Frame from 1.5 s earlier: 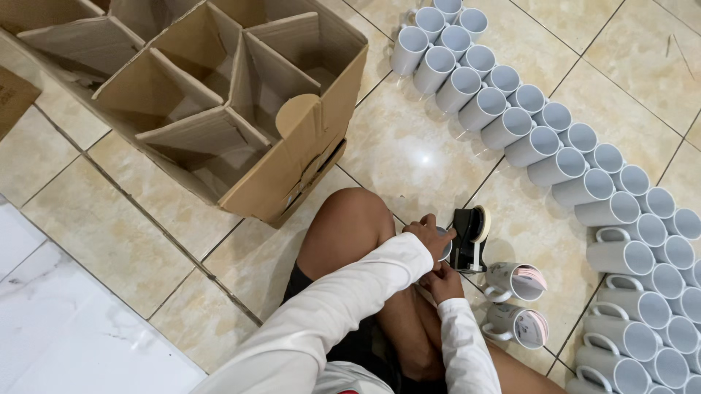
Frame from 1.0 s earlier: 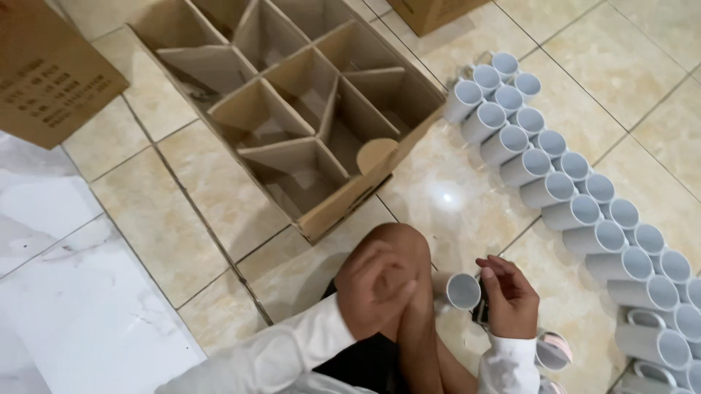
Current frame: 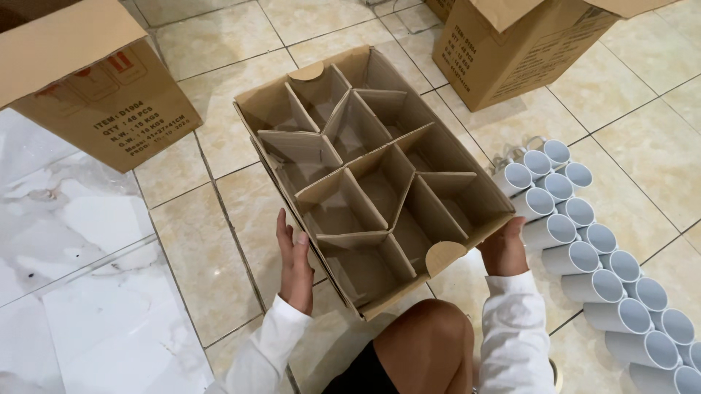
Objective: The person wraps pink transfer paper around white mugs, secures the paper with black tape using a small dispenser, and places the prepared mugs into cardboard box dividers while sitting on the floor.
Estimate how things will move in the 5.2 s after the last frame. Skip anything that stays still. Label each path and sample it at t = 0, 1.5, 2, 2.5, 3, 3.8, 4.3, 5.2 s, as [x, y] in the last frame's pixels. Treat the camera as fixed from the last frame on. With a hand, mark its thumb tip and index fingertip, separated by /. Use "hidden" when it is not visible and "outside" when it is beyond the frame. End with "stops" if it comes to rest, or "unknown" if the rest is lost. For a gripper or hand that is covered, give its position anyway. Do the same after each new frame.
cardboard divider tray with tan tabs: [372, 181] [582, 149] [575, 145] [469, 150] [439, 165] [427, 154] [427, 154] hidden
cardboard divider tray with tan tabs: [389, 187] [389, 187] [389, 187] [389, 187] [389, 187] [389, 187] [332, 189] [449, 136]
left hand: [303, 228]/[279, 209] [529, 196]/[500, 163] [524, 191]/[495, 166] [465, 198]/[438, 179] [411, 201]/[414, 192] [411, 282]/[409, 255] [297, 278]/[269, 247] [444, 205]/[407, 183]
right hand: [525, 210]/[484, 188] [695, 227]/[694, 213] [669, 212]/[675, 187] [561, 183]/[561, 168] [514, 182]/[518, 173] [463, 211]/[443, 197] [425, 227]/[419, 199] [512, 170]/[514, 151]

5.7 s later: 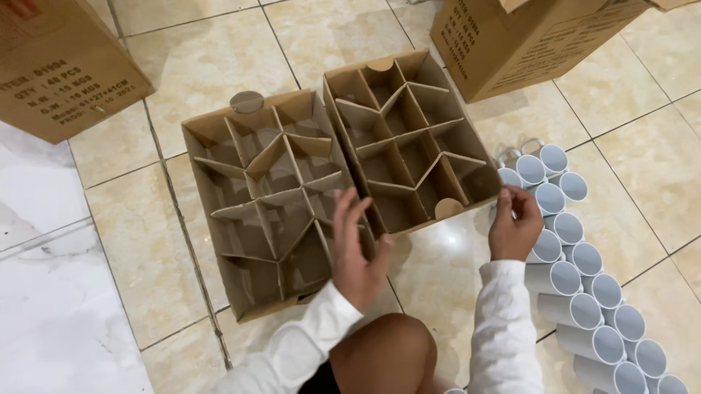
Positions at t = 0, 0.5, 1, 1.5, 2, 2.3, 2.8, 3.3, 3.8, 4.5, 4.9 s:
cardboard divider tray with blue writing: [268, 202] [279, 200] [242, 177] [439, 122] [431, 122] [431, 120] [444, 182] stops
left hand: [388, 234]/[372, 199] [243, 293]/[220, 269] [209, 324]/[167, 286] [414, 239]/[380, 196] [423, 220]/[389, 184] [427, 220]/[389, 182] [438, 295]/[435, 283] outside outside outside/[462, 392] outside
right hand: [506, 191]/[507, 186] [367, 258]/[377, 250] [386, 253]/[381, 232] [564, 193]/[543, 182] [546, 178]/[534, 162] [541, 164]/[537, 160] [518, 294]/[519, 281] outside outside outside outside/[525, 390]

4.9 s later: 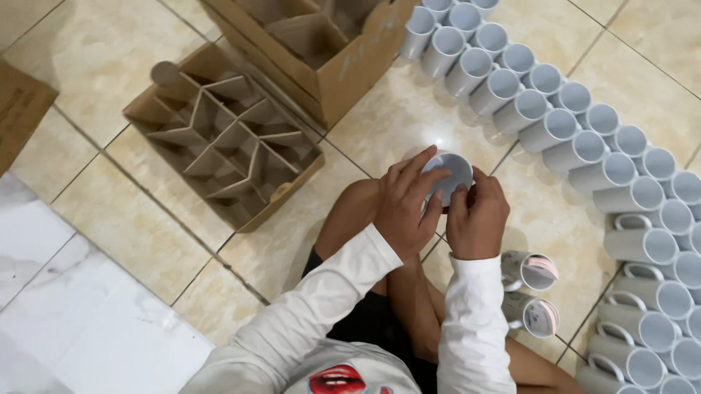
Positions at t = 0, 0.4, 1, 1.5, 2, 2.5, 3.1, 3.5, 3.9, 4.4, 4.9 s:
cardboard divider tray with raised grey tab: [225, 137] [225, 137] [225, 137] [225, 137] [239, 142] [252, 141] stops
white mug wrapped in paper: [444, 178] [267, 185] [258, 227] [269, 218] [274, 198] [262, 204] [267, 202] [269, 203] [274, 210] stops
left hand: [437, 191]/[448, 173] [269, 197]/[253, 174] [259, 227]/[262, 211] [209, 203]/[214, 189] [224, 209]/[231, 200] [246, 215]/[250, 206] [244, 219]/[249, 205] [244, 220]/[245, 201] [247, 218]/[247, 199] [248, 216]/[246, 201] [237, 212]/[235, 195]
right hand: [463, 189]/[468, 170] [305, 184]/[308, 170] [275, 216]/[282, 200] [290, 209]/[289, 198] [300, 194]/[301, 183] [286, 191]/[283, 181] [291, 194]/[289, 192] [290, 196]/[290, 191] [292, 207]/[297, 198] [296, 207]/[297, 198] [287, 198]/[290, 191]

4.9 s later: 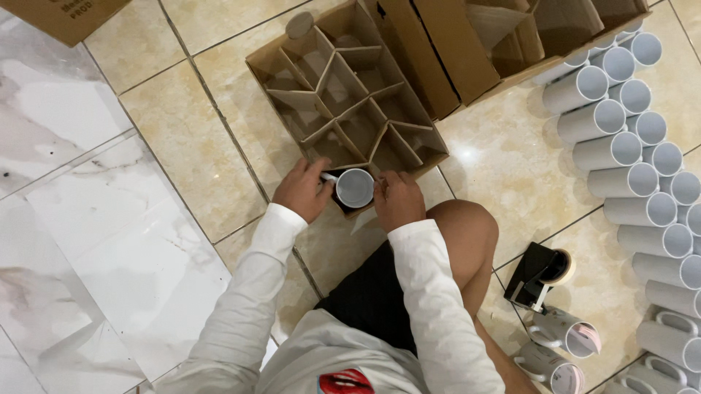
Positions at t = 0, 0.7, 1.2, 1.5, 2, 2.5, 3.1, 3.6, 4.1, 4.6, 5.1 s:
white ceramic mug: hidden outside outside outside outside outside [535, 306] [576, 321] [557, 320] [563, 312] [565, 309]
pink transfer paper sheet: hidden hidden hidden hidden hidden hidden hidden hidden [582, 334] [585, 335] [623, 357]
left hand: [329, 184]/[328, 164] [567, 307]/[588, 296] outside outside outside outside/[660, 388] [551, 281]/[523, 287] [595, 335]/[590, 328] [574, 331]/[569, 324] [580, 320]/[576, 314] [582, 312]/[577, 311]
right hand: [378, 185]/[381, 177] [582, 306]/[584, 301] outside outside outside outside [538, 335]/[562, 316] [591, 342]/[600, 342] [584, 345]/[593, 347] [590, 347]/[596, 351] [646, 374]/[651, 376]

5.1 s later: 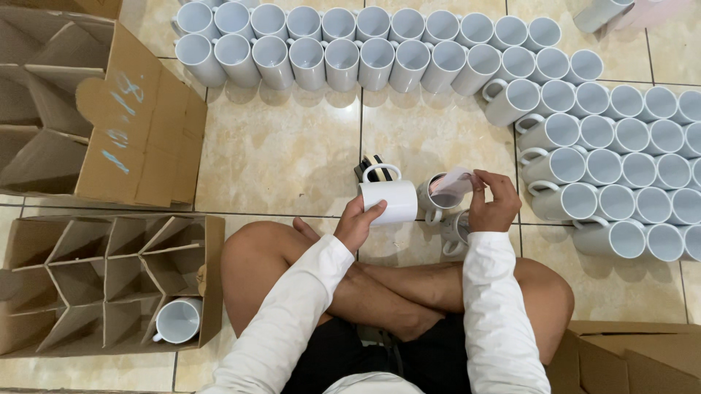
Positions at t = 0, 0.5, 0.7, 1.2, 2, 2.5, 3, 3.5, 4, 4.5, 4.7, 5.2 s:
white ceramic mug: [389, 201] [386, 193] [385, 193] [396, 203] [403, 209] [404, 211] [404, 212] stops
pink transfer paper sheet: [452, 182] [393, 196] [387, 198] [398, 208] [406, 215] [406, 216] [404, 217] [405, 216] [404, 218] stops
left hand: [383, 200]/[388, 198] [380, 195]/[387, 196] [374, 191]/[381, 191] [385, 205]/[394, 204] [398, 237]/[381, 182] [396, 241]/[390, 197] [396, 243]/[390, 196] [395, 243]/[389, 198] [394, 243]/[388, 198] [393, 245]/[388, 200] stops
right hand: [476, 174]/[477, 172] [370, 220]/[376, 212] [375, 228]/[387, 210] [407, 225]/[411, 203] [413, 238]/[425, 209] [412, 241]/[426, 210] [412, 242]/[424, 210] [411, 242]/[423, 209] [412, 244]/[423, 204] stops

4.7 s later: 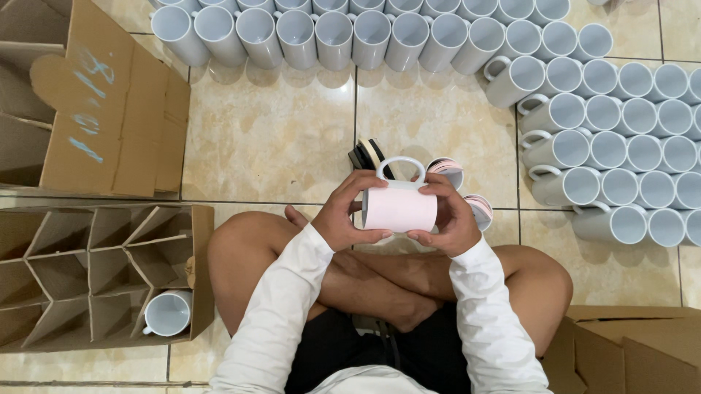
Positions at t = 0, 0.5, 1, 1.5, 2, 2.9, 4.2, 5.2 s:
white ceramic mug: [400, 205] [400, 206] [400, 207] [399, 205] [368, 182] [364, 180] [386, 201] [366, 175]
pink transfer paper sheet: [401, 209] [402, 211] [403, 211] [400, 210] [369, 185] [365, 183] [395, 210] [368, 177]
left hand: [389, 236]/[384, 186] [388, 240]/[385, 188] [389, 240]/[384, 184] [385, 238]/[382, 191] [363, 212]/[340, 167] [361, 211]/[336, 168] [386, 225]/[395, 197] [371, 203]/[343, 163]
right hand: [410, 235]/[424, 192] [409, 237]/[425, 193] [409, 238]/[425, 194] [408, 238]/[424, 193] [411, 192]/[412, 176] [400, 204]/[410, 195] [407, 193]/[406, 188] [425, 181]/[421, 170]

